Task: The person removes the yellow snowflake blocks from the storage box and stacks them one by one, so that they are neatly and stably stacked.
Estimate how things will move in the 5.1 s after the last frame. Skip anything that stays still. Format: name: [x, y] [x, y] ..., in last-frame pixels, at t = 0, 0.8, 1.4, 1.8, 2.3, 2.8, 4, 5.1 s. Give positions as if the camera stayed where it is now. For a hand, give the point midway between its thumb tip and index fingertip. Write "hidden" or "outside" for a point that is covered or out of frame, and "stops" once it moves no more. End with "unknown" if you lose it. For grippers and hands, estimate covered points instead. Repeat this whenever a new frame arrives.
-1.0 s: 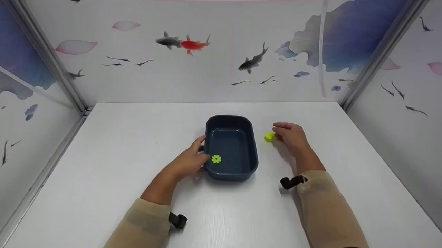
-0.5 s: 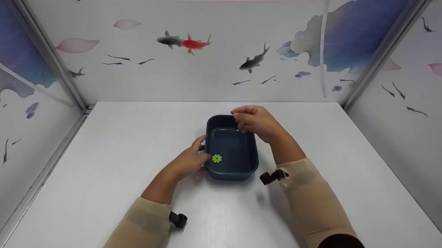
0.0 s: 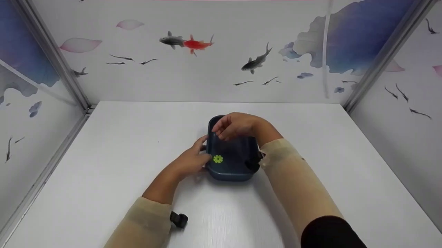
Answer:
yellow snowflake block: [218, 159] [218, 159] [216, 157] [216, 154] [218, 149] [222, 128] [274, 133] [272, 137]
right hand: [221, 137] [222, 155] [222, 156] [223, 154] [222, 147] [228, 126] [280, 131] [280, 133]

